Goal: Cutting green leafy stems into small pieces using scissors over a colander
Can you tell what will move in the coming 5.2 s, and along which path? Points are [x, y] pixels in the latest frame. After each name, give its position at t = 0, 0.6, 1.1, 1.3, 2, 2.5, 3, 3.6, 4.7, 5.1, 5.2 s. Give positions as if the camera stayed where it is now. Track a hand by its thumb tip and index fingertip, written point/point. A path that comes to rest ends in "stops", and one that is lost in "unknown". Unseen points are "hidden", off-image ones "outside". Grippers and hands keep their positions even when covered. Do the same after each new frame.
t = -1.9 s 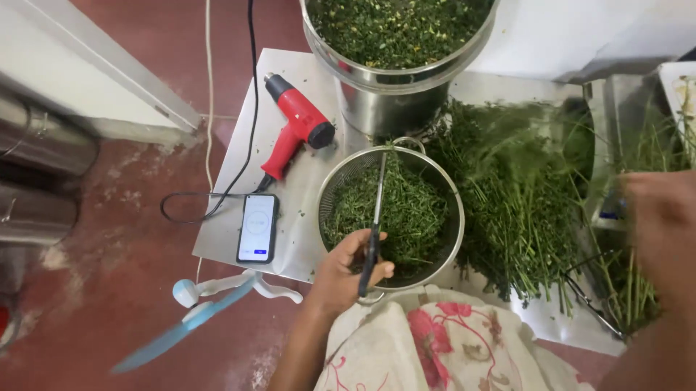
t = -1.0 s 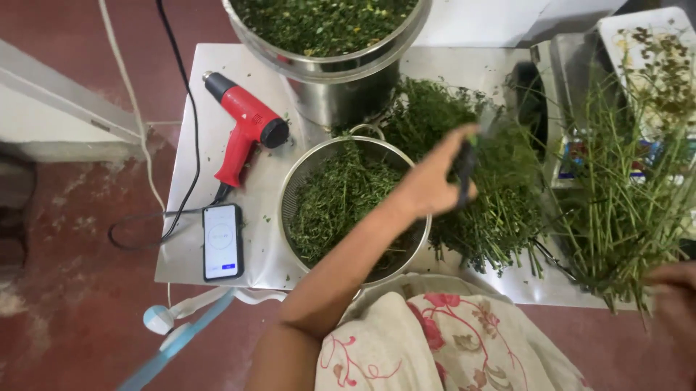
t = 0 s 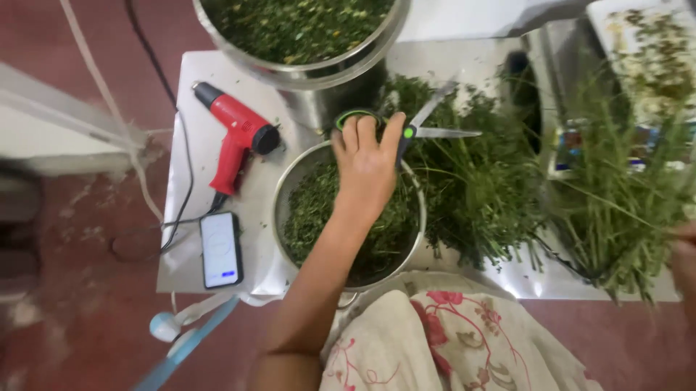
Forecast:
black and green scissors: [408, 133] [351, 269] [383, 254] [376, 248] [358, 269] [363, 256] [368, 263] [367, 242] [345, 259] [346, 252] [345, 252]
leafy green stem: [565, 190] [438, 153] [405, 191] [398, 200] [393, 175] [381, 197] [393, 171] [375, 198] [407, 191] [413, 191] [423, 178]
left hand: [388, 152]/[397, 116] [349, 306]/[358, 249] [376, 304]/[418, 265] [376, 296]/[411, 256] [346, 314]/[390, 282] [364, 297]/[392, 270] [369, 301]/[394, 276] [369, 284]/[396, 248] [349, 300]/[376, 265] [357, 287]/[371, 267] [358, 287]/[372, 267]
right hand: [640, 215]/[642, 205] [503, 164]/[500, 163] [462, 175]/[458, 176] [454, 192]/[450, 188] [449, 177]/[444, 173] [429, 183]/[424, 186] [442, 179]/[437, 181] [434, 209]/[422, 211] [462, 189]/[455, 188] [468, 193]/[461, 189] [467, 193]/[460, 187]

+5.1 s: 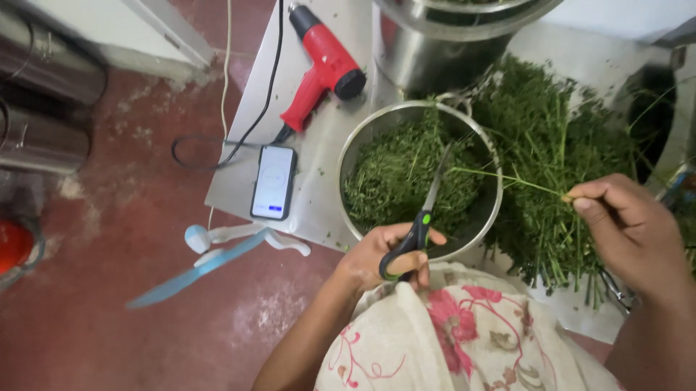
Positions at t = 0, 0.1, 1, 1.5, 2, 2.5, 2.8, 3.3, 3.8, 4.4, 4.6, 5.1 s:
black and green scissors: [425, 219] [422, 220] [440, 231] [439, 233] [448, 209] [421, 215] [430, 213] [431, 219] [440, 222] [456, 225] [453, 225] [414, 228]
black-framed eyeglasses: [617, 292] [617, 292] [617, 292] [617, 292] [617, 292] [617, 292] [617, 292] [617, 292] [617, 292] [636, 274] outside [506, 262]
leafy green stem: [511, 179] [528, 169] [459, 112] [435, 142] [419, 173] outside hidden hidden hidden hidden hidden hidden
left hand: [429, 258]/[446, 243] [430, 258]/[445, 244] [430, 276]/[466, 241] [424, 275]/[474, 252] [449, 262]/[474, 234] [431, 252]/[440, 231] [439, 252]/[449, 230] [441, 259]/[453, 237] [450, 262]/[459, 240] [463, 265]/[472, 243] [462, 266]/[471, 243] [441, 279]/[432, 229]
right hand: [580, 199]/[571, 193] [578, 198]/[569, 190] [508, 139]/[504, 133] [492, 156]/[490, 157] [473, 184]/[473, 182] outside outside [659, 197]/[662, 192] outside [630, 290]/[634, 294] outside [501, 302]/[497, 287]

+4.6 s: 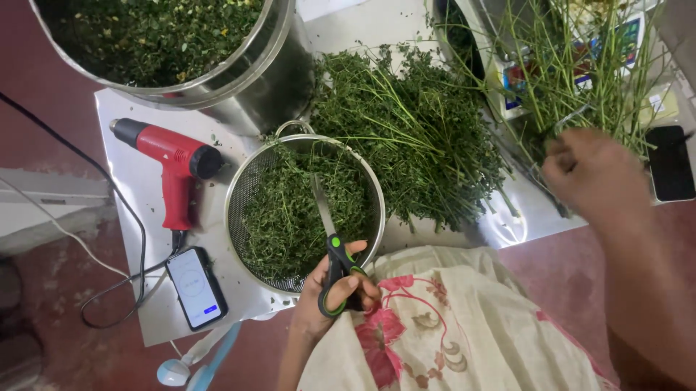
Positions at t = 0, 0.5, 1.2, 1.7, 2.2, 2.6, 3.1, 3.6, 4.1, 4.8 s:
black and green scissors: [335, 242] [294, 274] [139, 352] [202, 278] [191, 294] [234, 275] [335, 261] [349, 262] [332, 254] [337, 247]
black-framed eyeglasses: [565, 128] [389, 251] [175, 294] [208, 241] stops
leafy green stem: hidden hidden hidden hidden [437, 135] [461, 109] [378, 140] [300, 155] [284, 208] [293, 181]
left hand: [359, 276]/[364, 245] [334, 308]/[314, 261] [189, 332]/[165, 340] [233, 280]/[218, 282] [227, 301]/[193, 295] [271, 286]/[232, 263] [350, 305]/[360, 264] [356, 306]/[381, 262] [345, 293]/[367, 251] [357, 279]/[367, 250]
right hand: [553, 165]/[555, 164] [402, 288]/[394, 277] [360, 223]/[347, 218] [470, 172]/[466, 168] [448, 152]/[445, 141] [462, 120]/[460, 116] [408, 177]/[400, 151] [337, 166]/[335, 159] [325, 204]/[320, 195] [334, 214]/[330, 202]

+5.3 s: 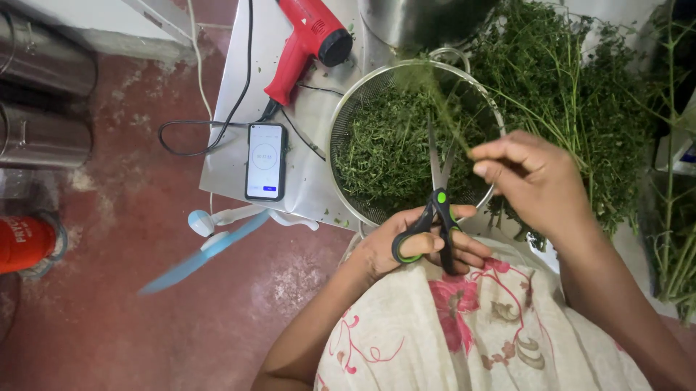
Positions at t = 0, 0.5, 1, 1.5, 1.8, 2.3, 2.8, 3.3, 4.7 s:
black and green scissors: [440, 199] [438, 198] [437, 199] [443, 200] [448, 205] [439, 196] [434, 192] [440, 203] [407, 188]
leafy green stem: [448, 119] [452, 132] [464, 114] [460, 115] [473, 112] [458, 124] [469, 116] [482, 112] hidden
left hand: [443, 248]/[475, 214] [445, 236]/[465, 222] [440, 245]/[473, 209] [445, 243]/[475, 221] [445, 249]/[476, 225] [438, 239]/[469, 215] [443, 229]/[460, 219] [443, 245]/[465, 225] [426, 226]/[434, 202]
right hand: [481, 162]/[476, 150] [501, 155]/[497, 151] [527, 133]/[518, 128] [524, 131]/[519, 126] [533, 130]/[525, 126] [518, 135]/[517, 131] [534, 138]/[525, 136] [551, 136]/[537, 129] outside/[685, 156]

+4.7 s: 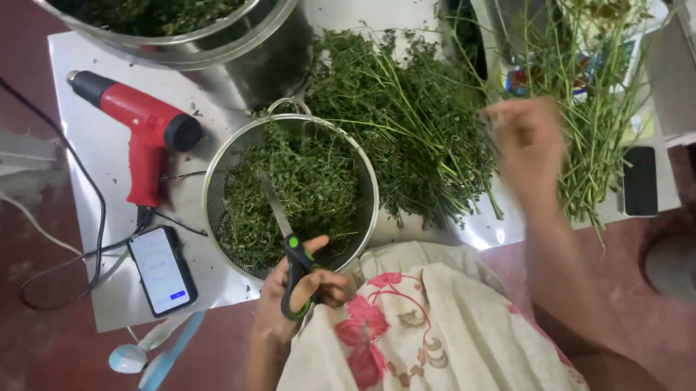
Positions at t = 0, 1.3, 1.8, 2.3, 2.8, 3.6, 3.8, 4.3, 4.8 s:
black and green scissors: [293, 242] [305, 247] [339, 250] [329, 237] [316, 244] [313, 241] [285, 233] [289, 251] [297, 238]
leafy green stem: hidden [376, 103] [320, 126] [285, 180] [312, 167] [334, 175] [337, 188] [347, 146] [327, 179]
left hand: [322, 271]/[326, 240] [335, 283]/[325, 230] [347, 304]/[380, 251] [349, 276]/[371, 249] [329, 292]/[363, 242] [330, 286]/[359, 235] [315, 267]/[332, 225] [308, 291]/[328, 240] [311, 285]/[346, 238]
right hand: [499, 121]/[485, 123] [408, 123]/[414, 120] [370, 147]/[380, 146] [336, 188]/[336, 186] [362, 174]/[367, 172] [386, 174]/[389, 170] [392, 187]/[392, 181] [402, 164]/[401, 160] [377, 183]/[374, 175]

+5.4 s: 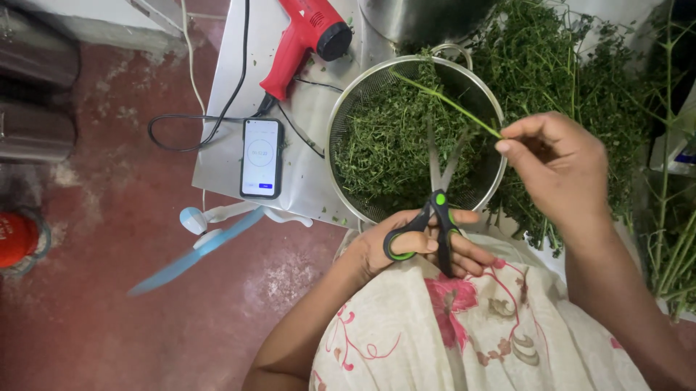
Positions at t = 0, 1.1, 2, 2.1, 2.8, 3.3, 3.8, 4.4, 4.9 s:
black and green scissors: [439, 200] [425, 188] [431, 202] [437, 201] [458, 233] [449, 217] [448, 210] [444, 207] [442, 203]
leafy green stem: [451, 103] outside hidden hidden hidden hidden hidden hidden hidden
leafy green stem: hidden hidden [585, 90] [591, 86] [495, 66] [422, 110] [400, 135] [456, 105] [485, 116]
left hand: [437, 245]/[482, 219] [431, 232]/[463, 199] [438, 251]/[471, 202] [444, 252]/[477, 204] [456, 287]/[503, 243] [446, 275]/[499, 236] [445, 266]/[493, 237] [445, 256]/[487, 220] [443, 249]/[482, 227]
right hand: [503, 140]/[505, 134] outside [608, 150]/[598, 143] [615, 162]/[598, 158] [542, 140]/[528, 122] [489, 168]/[472, 148] [480, 177]/[465, 163] [517, 159]/[509, 148] [547, 174]/[537, 162]

